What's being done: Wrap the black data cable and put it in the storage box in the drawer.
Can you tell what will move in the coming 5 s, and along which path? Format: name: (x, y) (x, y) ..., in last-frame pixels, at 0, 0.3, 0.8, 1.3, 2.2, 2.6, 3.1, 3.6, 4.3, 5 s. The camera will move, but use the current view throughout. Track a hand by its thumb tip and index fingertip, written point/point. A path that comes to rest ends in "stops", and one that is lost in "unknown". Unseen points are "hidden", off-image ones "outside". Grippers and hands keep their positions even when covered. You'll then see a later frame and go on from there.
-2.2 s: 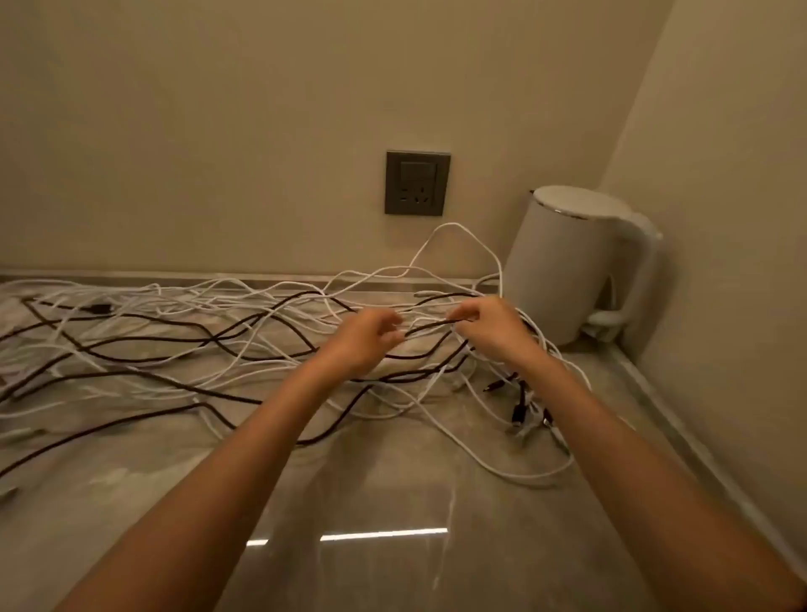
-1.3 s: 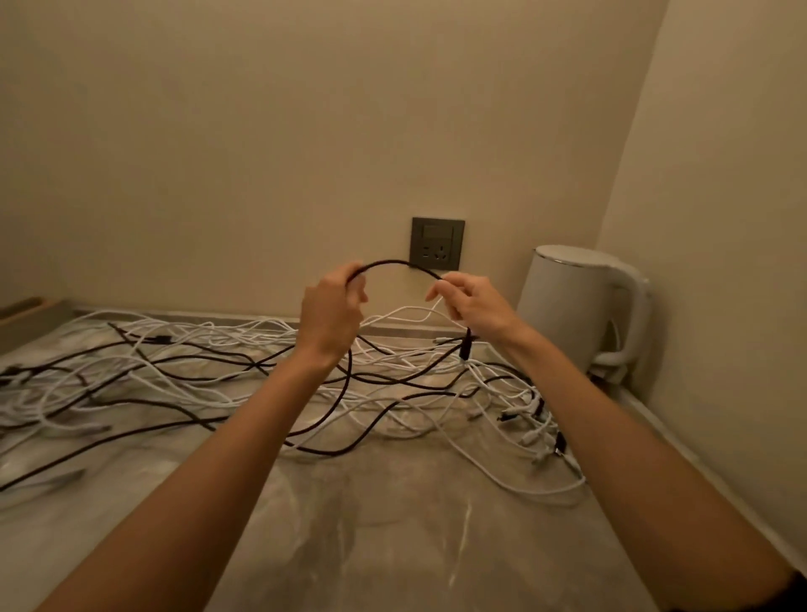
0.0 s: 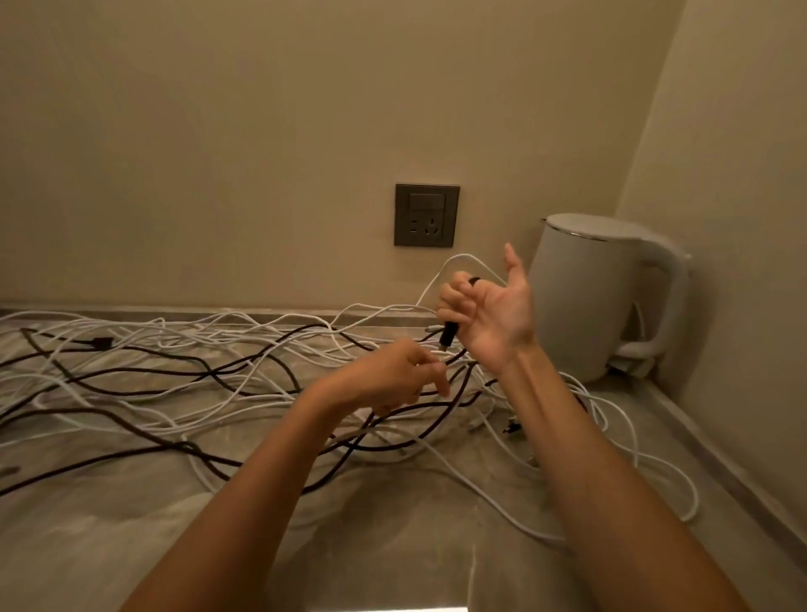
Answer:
black data cable: (449, 366) (434, 331) (421, 321) (433, 289) (440, 321) (426, 336) (434, 288) (450, 311) (439, 317) (429, 309)
left hand: (445, 362)/(448, 391) (424, 317)/(416, 335) (417, 300)/(397, 298) (397, 318)/(420, 303) (430, 343)/(426, 351) (412, 318)/(404, 316) (394, 306)/(409, 304) (420, 368)/(431, 352) (422, 334)/(406, 342) (395, 304)/(397, 315)
right hand: (503, 243)/(469, 287) (464, 245)/(427, 309) (430, 259)/(438, 342) (464, 243)/(462, 307) (461, 248)/(421, 318) (425, 266)/(426, 353) (471, 246)/(456, 311) (513, 257)/(479, 270) (450, 255)/(415, 325) (448, 259)/(448, 329)

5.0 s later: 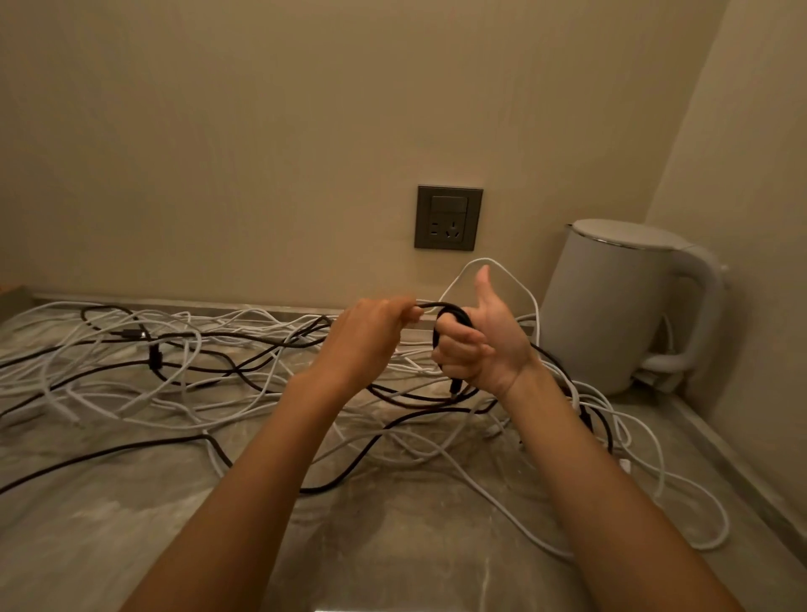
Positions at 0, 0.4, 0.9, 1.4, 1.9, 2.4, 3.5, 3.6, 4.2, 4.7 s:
black data cable: (448, 313) (461, 300) (495, 298) (468, 305) (443, 322) (445, 333) (419, 294) (421, 297) (453, 285) (453, 298)
left hand: (413, 307)/(414, 317) (393, 348)/(408, 340) (438, 339)/(440, 358) (425, 274)/(415, 273) (443, 292)/(454, 324) (441, 305)/(446, 324) (390, 272)/(399, 293) (378, 265)/(389, 282) (441, 301)/(443, 321) (408, 316)/(409, 339)
right hand: (468, 262)/(466, 333) (530, 266)/(511, 283) (549, 263)/(514, 276) (503, 269)/(479, 327) (472, 265)/(485, 328) (487, 274)/(465, 325) (442, 274)/(435, 298) (436, 276)/(432, 300) (471, 271)/(464, 276) (467, 272)/(465, 278)

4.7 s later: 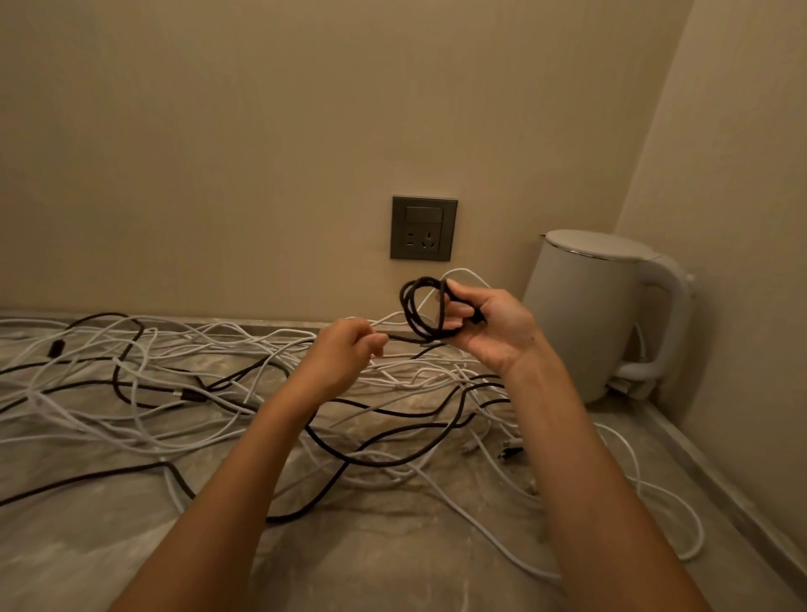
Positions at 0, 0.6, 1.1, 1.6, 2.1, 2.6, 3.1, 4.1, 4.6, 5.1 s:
black data cable: (429, 310) (409, 340) (432, 291) (420, 307) (408, 370) (420, 297) (429, 291) (409, 326) (414, 324) (416, 321)
left hand: (384, 329)/(385, 353) (394, 295)/(397, 313) (409, 320)/(408, 350) (397, 337)/(386, 362) (366, 336)/(377, 337) (397, 312)/(403, 303) (398, 326)/(410, 331) (404, 315)/(408, 320) (396, 325)/(397, 303) (414, 344)/(403, 332)
right hand: (442, 284)/(440, 290) (408, 314)/(402, 330) (446, 279)/(437, 280) (435, 287)/(429, 287) (396, 347)/(399, 364) (436, 278)/(423, 294) (444, 283)/(437, 283) (408, 293)/(378, 315) (413, 301)/(395, 322) (410, 310)/(408, 326)

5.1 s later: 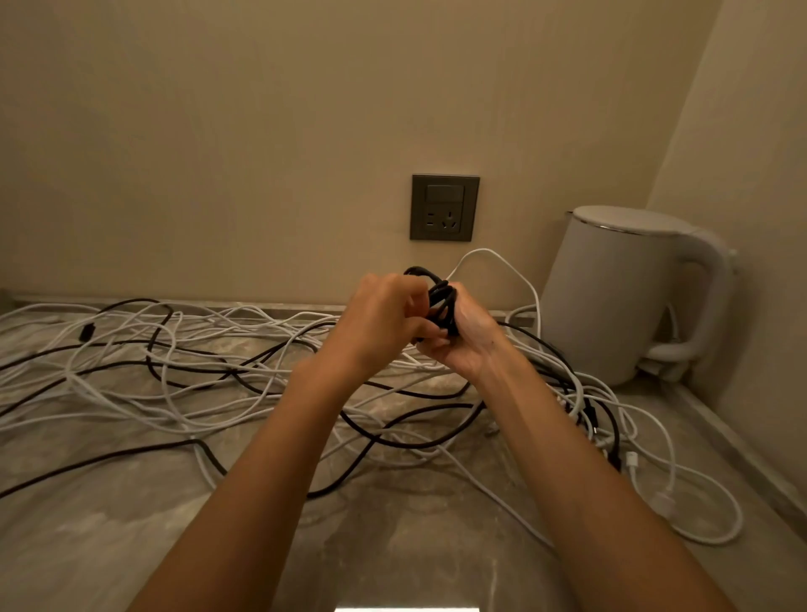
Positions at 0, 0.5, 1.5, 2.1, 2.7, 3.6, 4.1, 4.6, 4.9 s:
black data cable: (439, 302) (438, 303) (428, 302) (442, 298) (418, 286) (417, 298) (392, 312) (326, 305) (40, 345)
left hand: (438, 324)/(426, 312) (430, 296)/(423, 270) (413, 295)/(416, 284) (401, 301)/(403, 307) (437, 295)/(409, 290) (390, 262)/(391, 280) (369, 295)/(382, 295) (302, 286)/(302, 279) outside
right hand: (432, 291)/(431, 306) (433, 280)/(415, 301) (426, 303)/(415, 306) (457, 280)/(434, 274) (440, 267)/(421, 265) (436, 268)/(408, 272) (409, 302)/(396, 292) (342, 294)/(339, 279) (53, 333)/(39, 315)

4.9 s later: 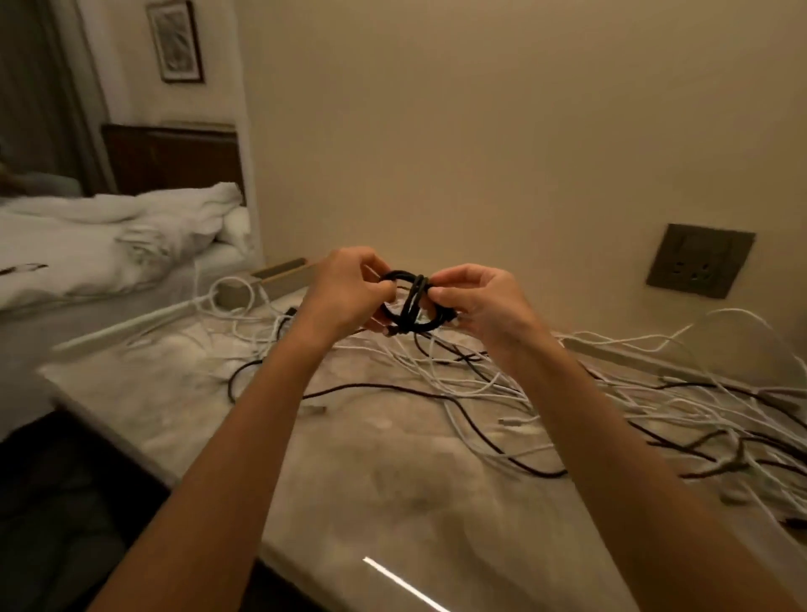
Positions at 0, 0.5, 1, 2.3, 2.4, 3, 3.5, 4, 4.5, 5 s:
black data cable: (414, 303) outside outside outside outside outside outside outside hidden hidden
left hand: (389, 289)/(392, 281) outside outside outside outside outside outside outside (98, 365)/(120, 372) (541, 363)/(549, 363)
right hand: (424, 297)/(425, 285) (0, 467)/outside outside outside outside outside outside outside (172, 376)/(133, 381) (596, 388)/(576, 372)

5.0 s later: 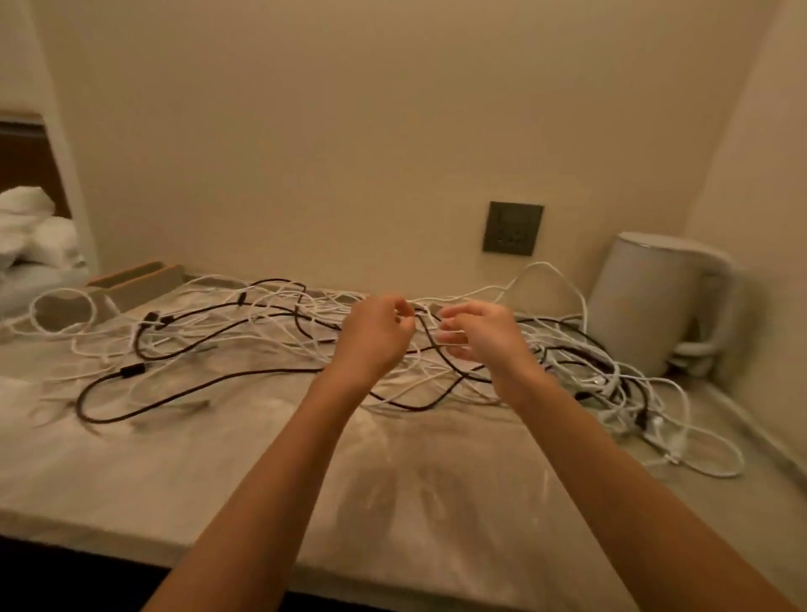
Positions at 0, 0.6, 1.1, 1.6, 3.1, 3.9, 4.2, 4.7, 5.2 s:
black data cable: (454, 367) (529, 347) (530, 246) (492, 266) (530, 319) (515, 278) (529, 264) (533, 284) (532, 293)
left hand: (407, 312)/(414, 313) (517, 349)/(511, 360) (530, 252)/(525, 260) (444, 268)/(448, 261) (529, 324)/(533, 345) (509, 259)/(502, 261) (513, 270)/(520, 270) (525, 327)/(512, 339) (513, 293)/(502, 300)
right hand: (450, 325)/(434, 316) (542, 355)/(522, 350) (538, 249)/(531, 245) (526, 282)/(525, 294) (578, 247)/(549, 273) (536, 242)/(526, 300) (555, 236)/(548, 275) (580, 239)/(544, 260) (544, 240)/(519, 304)

